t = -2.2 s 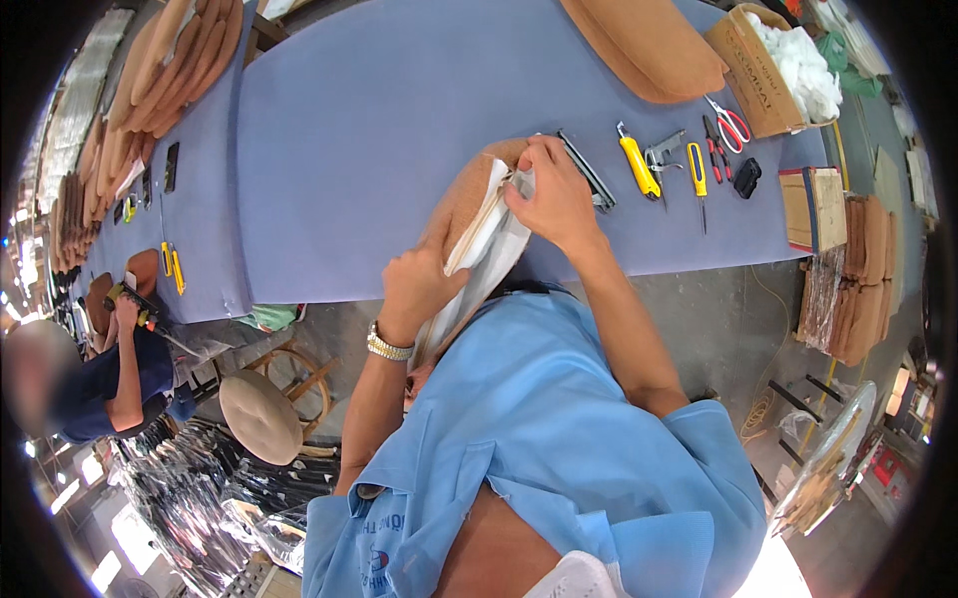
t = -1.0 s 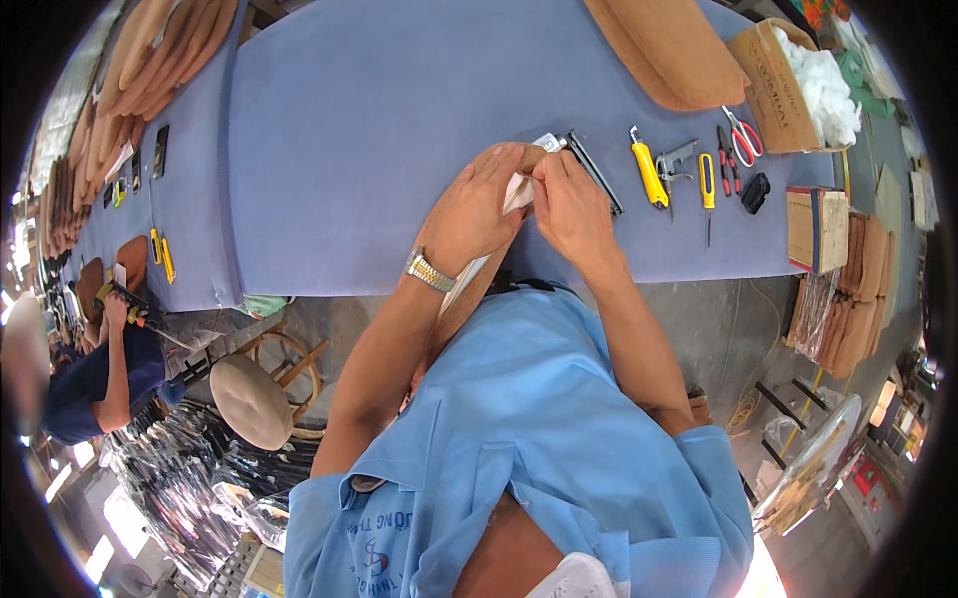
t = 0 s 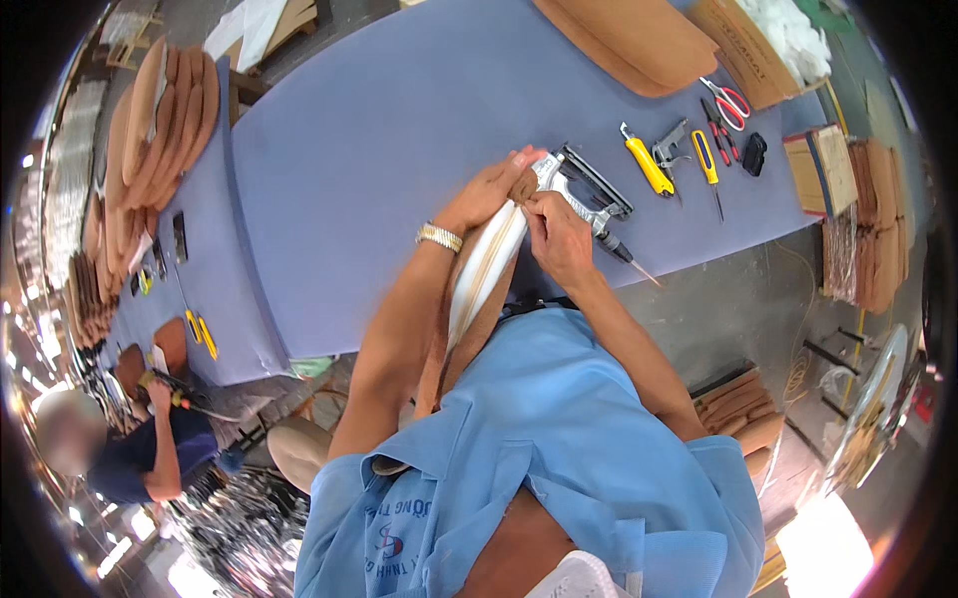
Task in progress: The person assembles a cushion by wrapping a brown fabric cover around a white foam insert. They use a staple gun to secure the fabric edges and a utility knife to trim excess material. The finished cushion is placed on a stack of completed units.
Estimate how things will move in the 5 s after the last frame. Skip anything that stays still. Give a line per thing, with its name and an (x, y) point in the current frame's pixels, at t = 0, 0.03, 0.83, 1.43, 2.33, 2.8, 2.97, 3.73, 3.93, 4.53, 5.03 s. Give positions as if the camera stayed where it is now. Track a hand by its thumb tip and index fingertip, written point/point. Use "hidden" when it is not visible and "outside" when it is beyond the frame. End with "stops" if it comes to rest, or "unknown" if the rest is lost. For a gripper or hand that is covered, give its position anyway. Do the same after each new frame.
brown fabric cushion with white foam insert: (479, 277) (476, 276) (494, 281) (481, 248) (470, 233) (483, 217) (496, 229) (493, 221) (498, 253) (505, 270) (513, 275)
silver pneumatic staple gun: (581, 191) (581, 191) (581, 191) (596, 181) (560, 207) (547, 199) (555, 205) (559, 193) (606, 213) (638, 218) (638, 218)
yellow utility knife: (647, 161) (647, 161) (647, 161) (647, 161) (647, 161) (647, 161) (647, 161) (647, 161) (647, 161) (636, 148) (521, 129)
left hand: (514, 152)/(527, 147) (522, 159)/(533, 153) (524, 215)/(501, 166) (529, 210)/(498, 172) (526, 228)/(507, 170) (505, 214)/(496, 160) (503, 211)/(497, 158) (516, 208)/(501, 161) (522, 204)/(495, 166) (524, 218)/(495, 164) (518, 138)/(511, 119)
right hand: (523, 211)/(530, 210) (522, 209)/(529, 209) (537, 212)/(535, 202) (588, 211)/(593, 178) (561, 251)/(550, 191) (548, 247)/(541, 183) (550, 249)/(547, 184) (564, 238)/(554, 175) (602, 237)/(601, 190) (636, 171)/(648, 153) (529, 165)/(533, 119)

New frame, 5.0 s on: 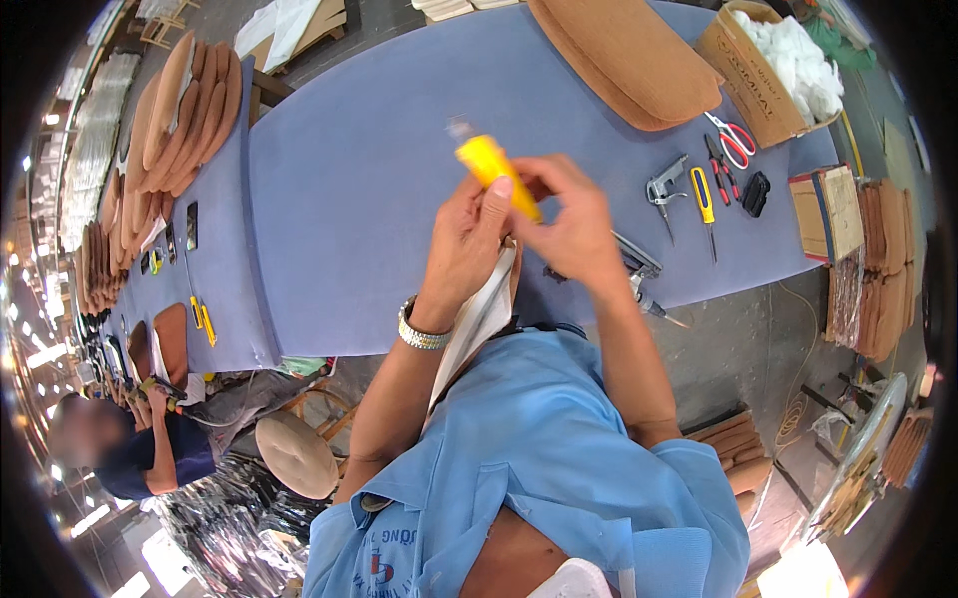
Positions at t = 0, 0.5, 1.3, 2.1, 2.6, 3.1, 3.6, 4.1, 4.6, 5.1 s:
yellow utility knife: (494, 172) (481, 247) (483, 254) (475, 278) (482, 285) (485, 271) (491, 260) (496, 256) (493, 263) (491, 282)
left hand: (491, 181)/(492, 159) (484, 264)/(476, 234) (477, 274)/(477, 231) (470, 301)/(466, 262) (477, 308)/(476, 268) (483, 290)/(481, 253) (483, 287)/(481, 241) (489, 281)/(486, 236) (485, 286)/(480, 249) (486, 298)/(479, 264)
right hand: (505, 206)/(512, 161) (505, 244)/(516, 236) (506, 238)/(515, 238) (517, 239)/(523, 241) (528, 246)/(534, 245) (515, 247)/(525, 246) (516, 247)/(527, 249) (520, 246)/(531, 250) (523, 243)/(532, 244) (529, 253)/(536, 251)

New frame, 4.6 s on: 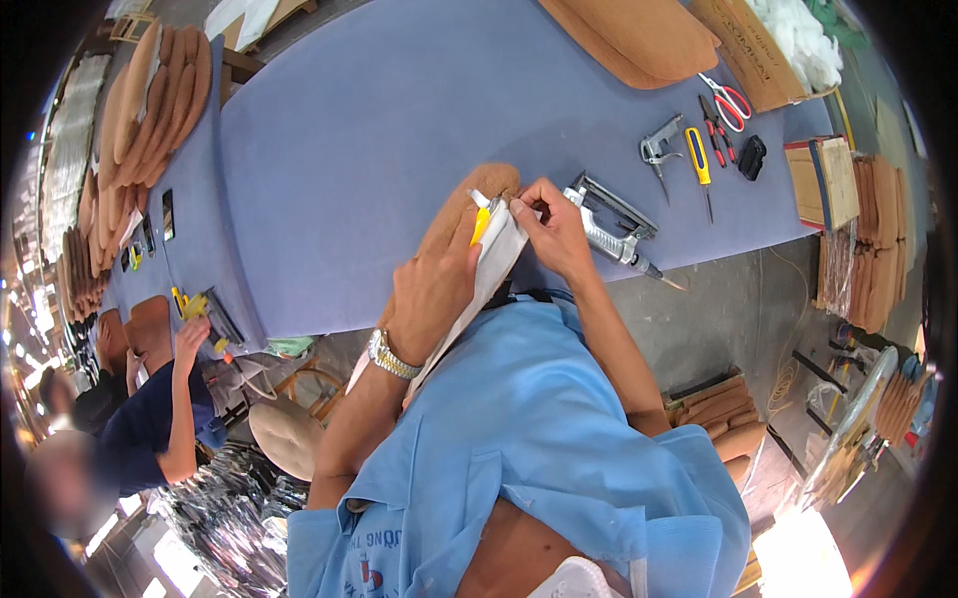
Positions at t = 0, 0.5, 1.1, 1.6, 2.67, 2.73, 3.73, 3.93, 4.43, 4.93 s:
brown fabric cushion with white foam insert: (476, 269) (471, 263) (468, 257) (480, 280) (473, 277) (474, 276) (455, 273) stops
yellow utility knife: (481, 226) (476, 246) (585, 206) (538, 273) (529, 276) (529, 271) (606, 240) (631, 195) (634, 182) (634, 182)
small fabric scrap: hidden hidden hidden hidden hidden hidden (440, 197) (405, 210) (322, 281) (353, 323)
left hand: (474, 249)/(468, 211) (476, 263)/(467, 226) (530, 240)/(545, 187) (495, 211)/(497, 203) (492, 222)/(490, 218) (494, 221)/(491, 216) (427, 200)/(428, 192) (388, 206)/(390, 200) (313, 274)/(317, 273) (345, 281)/(340, 278)
right hand: (513, 203)/(522, 204) (521, 213)/(528, 211) (581, 199)/(569, 173) (522, 265)/(534, 263) (512, 270)/(528, 264) (513, 269)/(529, 262) (589, 229)/(591, 232) (622, 185)/(626, 186) (727, 176)/(735, 169) (760, 174)/(772, 183)

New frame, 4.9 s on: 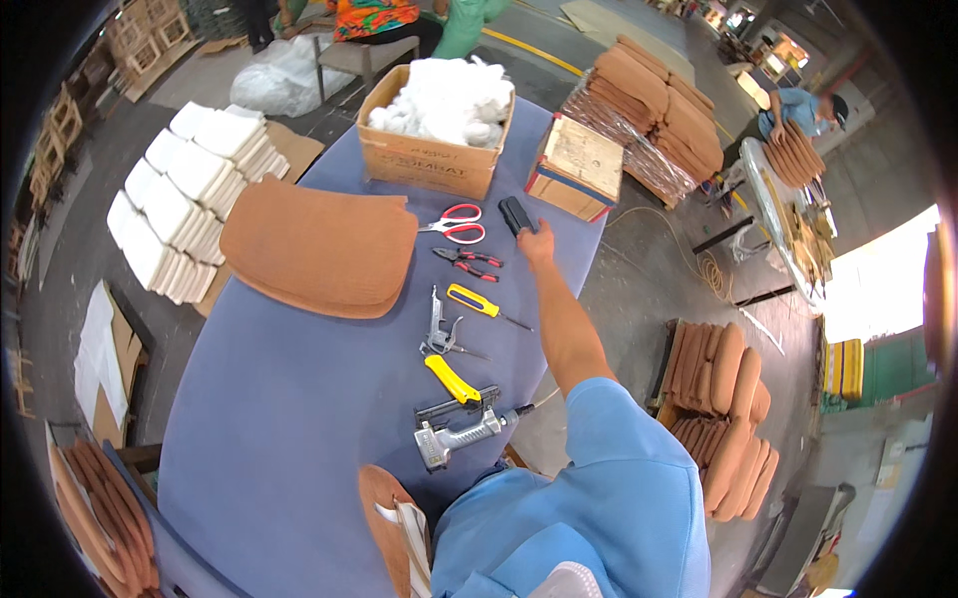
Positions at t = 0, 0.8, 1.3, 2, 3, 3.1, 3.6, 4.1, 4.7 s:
brown fabric cushion with white foam insert: (398, 535) (426, 544) (347, 460) (371, 528) (360, 552) (355, 552) (356, 540) (330, 537) (334, 541)
left hand: (356, 582)/(352, 581) outside outside (444, 570)/(406, 569) (425, 590)/(385, 591) (419, 594)/(380, 595) (425, 578)/(371, 580) (422, 563)/(395, 578) (420, 570)/(395, 580)
right hand: (525, 226)/(539, 217) (371, 461)/(365, 456) (251, 391)/(245, 367) (319, 489)/(298, 450) (430, 582)/(423, 588) (426, 585)/(419, 590) (410, 589)/(404, 582) (400, 578)/(397, 572) (403, 576)/(395, 575)

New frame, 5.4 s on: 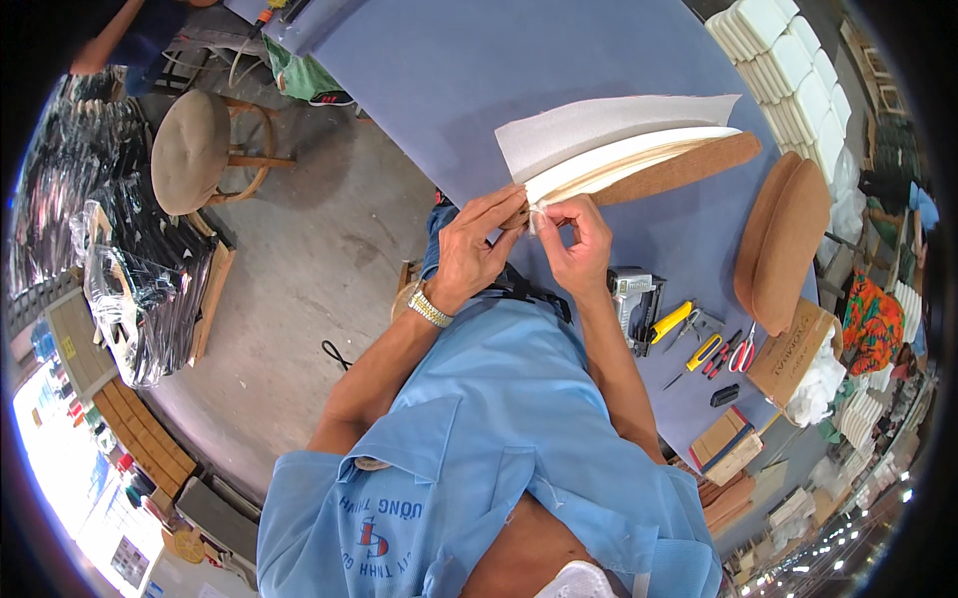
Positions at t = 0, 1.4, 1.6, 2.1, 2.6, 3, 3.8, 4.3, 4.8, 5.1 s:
brown fabric cushion with white foam insert: (626, 154) (619, 159) (622, 166) (621, 160) (620, 168) (613, 177) (621, 179) (633, 190) (639, 221) (636, 172)
silver pneumatic staple gun: (633, 305) (624, 306) (575, 297) (553, 257) (534, 245) (505, 228) (607, 307) (648, 314) stops
left hand: (519, 230)/(520, 194) (533, 221)/(518, 183) (530, 227)/(521, 191) (521, 227)/(527, 190) (513, 235)/(524, 196) (513, 246)/(517, 203) (537, 240)/(517, 190) (532, 260)/(523, 192) (596, 263)/(600, 189) (591, 159)/(584, 155)
right hand: (537, 216)/(545, 213) (601, 320)/(617, 296) (562, 319)/(576, 280) (555, 283)/(565, 252) (549, 284)/(560, 258) (538, 297)/(548, 259) (609, 326)/(629, 314) (708, 208)/(705, 199) (688, 230)/(668, 214) (696, 182)/(674, 162)

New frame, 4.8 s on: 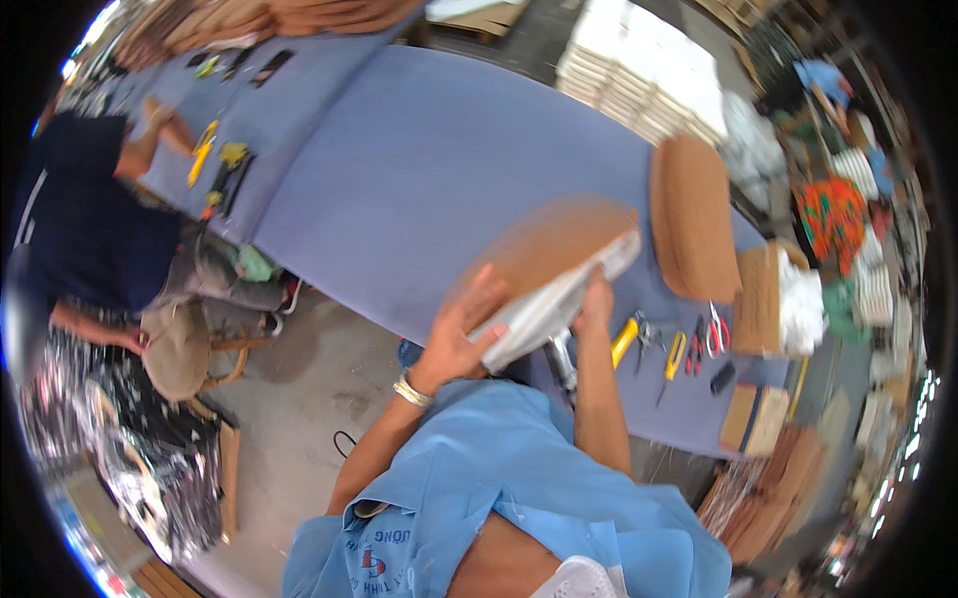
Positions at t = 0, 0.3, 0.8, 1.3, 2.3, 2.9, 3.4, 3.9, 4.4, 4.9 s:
brown fabric cushion with white foam insert: (542, 281) (520, 243) (418, 226) (456, 198) (474, 215) (447, 231) (466, 264) (467, 263) (467, 265) (444, 262)
left hand: (504, 330)/(487, 273) (472, 253)/(476, 251) (308, 209)/(353, 183) (362, 169)/(380, 142) (450, 259)/(479, 248) (424, 222)/(426, 206) (393, 110)/(441, 125) (380, 100)/(439, 137) (361, 109)/(424, 151) (334, 116)/(402, 152)
right hand: (596, 263)/(577, 261) (572, 222)/(552, 217) (475, 229)/(456, 211) (498, 175)/(474, 158) (545, 146)/(514, 145) (490, 181)/(475, 161) (489, 199)/(477, 171) (451, 178)/(445, 153) (453, 179)/(454, 168) (421, 204)/(427, 195)

